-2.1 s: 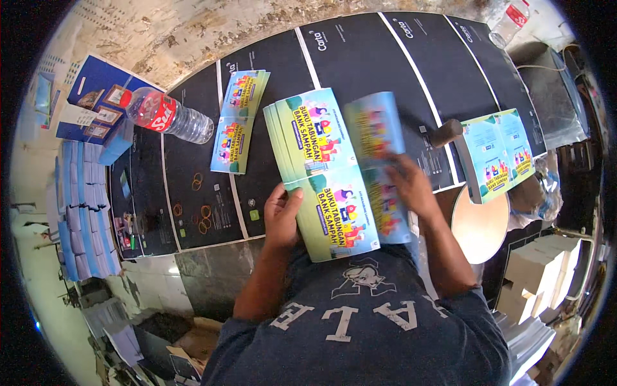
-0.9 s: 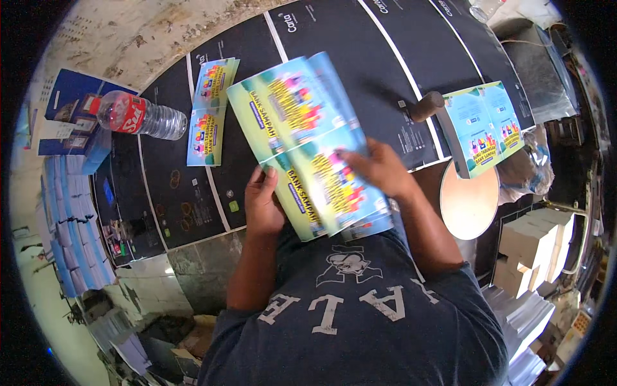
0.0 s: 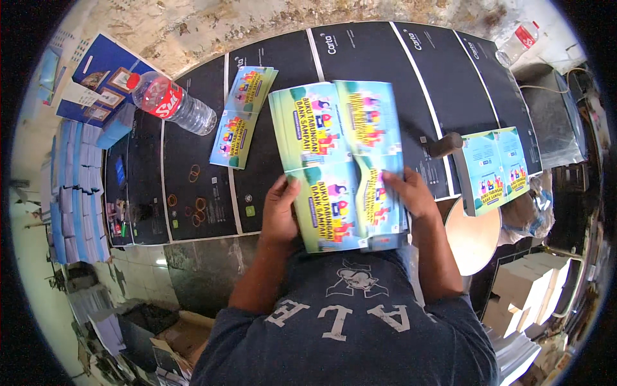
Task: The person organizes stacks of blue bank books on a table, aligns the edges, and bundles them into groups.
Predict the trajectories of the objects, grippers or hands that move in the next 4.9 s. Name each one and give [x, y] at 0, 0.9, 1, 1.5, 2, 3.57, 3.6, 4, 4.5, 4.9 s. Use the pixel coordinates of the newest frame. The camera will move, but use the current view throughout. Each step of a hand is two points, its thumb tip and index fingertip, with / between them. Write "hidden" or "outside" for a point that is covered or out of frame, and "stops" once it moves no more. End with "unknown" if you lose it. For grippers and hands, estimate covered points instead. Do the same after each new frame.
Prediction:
thick stack of blue bank books: [337, 166] [342, 164] [346, 168] [381, 162] [385, 159] [338, 170] [338, 169] [339, 169] [338, 169] [343, 171]
left hand: [300, 179]/[311, 170] [292, 177]/[301, 164] [298, 176]/[299, 161] [288, 183]/[292, 172] [297, 180]/[297, 165] [317, 171]/[315, 163] [313, 170]/[311, 162] [313, 167]/[315, 158] [314, 166]/[313, 158] [324, 167]/[321, 157]
right hand: [380, 175]/[378, 178] [385, 178]/[379, 180] [376, 182]/[373, 182] [385, 179]/[395, 149] [384, 173]/[388, 175] [361, 186]/[361, 180] [366, 184]/[365, 179] [355, 188]/[357, 170] [357, 188]/[356, 175] [358, 191]/[358, 176]

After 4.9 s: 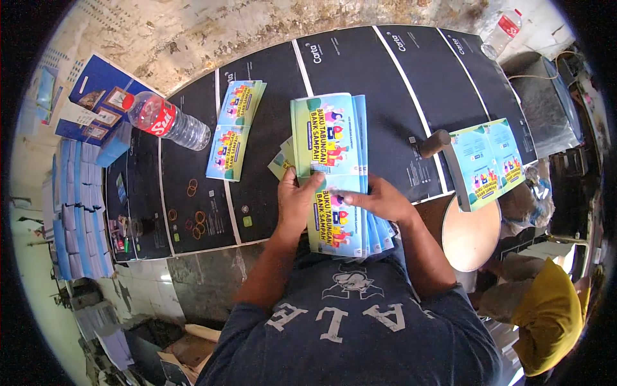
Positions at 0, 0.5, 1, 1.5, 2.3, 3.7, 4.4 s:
left hand: [317, 173]/[314, 163] [318, 170]/[314, 162] [303, 170]/[304, 160] [306, 165]/[319, 163] [322, 162]/[323, 165] [320, 172]/[322, 165] [310, 166]/[294, 140]
right hand: [351, 194]/[351, 180] [350, 195]/[350, 177] [358, 190]/[353, 182] [357, 191]/[350, 180] [348, 183]/[343, 177] [345, 190]/[346, 180] [350, 180]/[346, 179]

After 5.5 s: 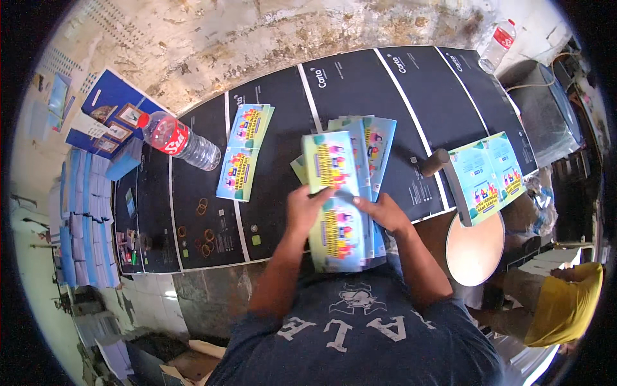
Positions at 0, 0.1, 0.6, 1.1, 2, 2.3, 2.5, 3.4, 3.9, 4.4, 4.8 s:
thick stack of blue bank books: [342, 196] [348, 195] [344, 191] [331, 180] [328, 182] [328, 180] [332, 185] [335, 195] [344, 195] [336, 202] [343, 195]
left hand: [325, 189]/[323, 187] [326, 188]/[324, 187] [313, 186]/[302, 170] [316, 184]/[309, 170] [324, 192]/[317, 175] [325, 193]/[318, 173] [317, 195]/[310, 171] [320, 219]/[315, 174] [323, 220]/[317, 177] [293, 225]/[290, 192] [291, 229]/[283, 208]
right hand: [355, 201]/[355, 195] [357, 200]/[357, 193] [355, 198]/[353, 193] [336, 195]/[366, 161] [324, 179]/[324, 157] [342, 200]/[346, 175] [368, 171]/[370, 166] [340, 203]/[335, 181] [390, 217]/[406, 163] [370, 206]/[373, 192] [389, 208]/[408, 165]

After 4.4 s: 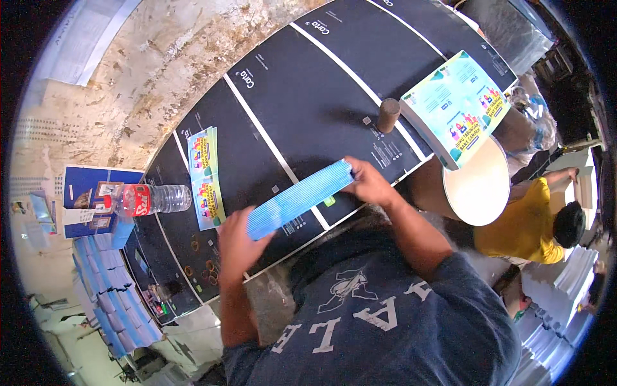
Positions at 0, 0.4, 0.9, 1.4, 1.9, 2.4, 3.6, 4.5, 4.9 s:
thick stack of blue bank books: [299, 198] [304, 188] [310, 190] [299, 191] [291, 202] [291, 198] [271, 187] [287, 184] [222, 186]
left hand: [269, 235]/[253, 207] [272, 237]/[258, 220] [274, 229]/[263, 220] [247, 167]/[236, 167] [262, 166]/[247, 160] [254, 164]/[247, 161] [209, 189]/[211, 184] [293, 185]/[280, 170] [216, 183]/[203, 182]
right hand: [336, 189]/[333, 173] [355, 184]/[357, 131] [363, 177]/[356, 150] [342, 234]/[348, 224] [226, 185]/[213, 157] [259, 210]/[236, 173] [328, 195]/[328, 174] [340, 169]/[345, 139] [293, 186]/[290, 170]

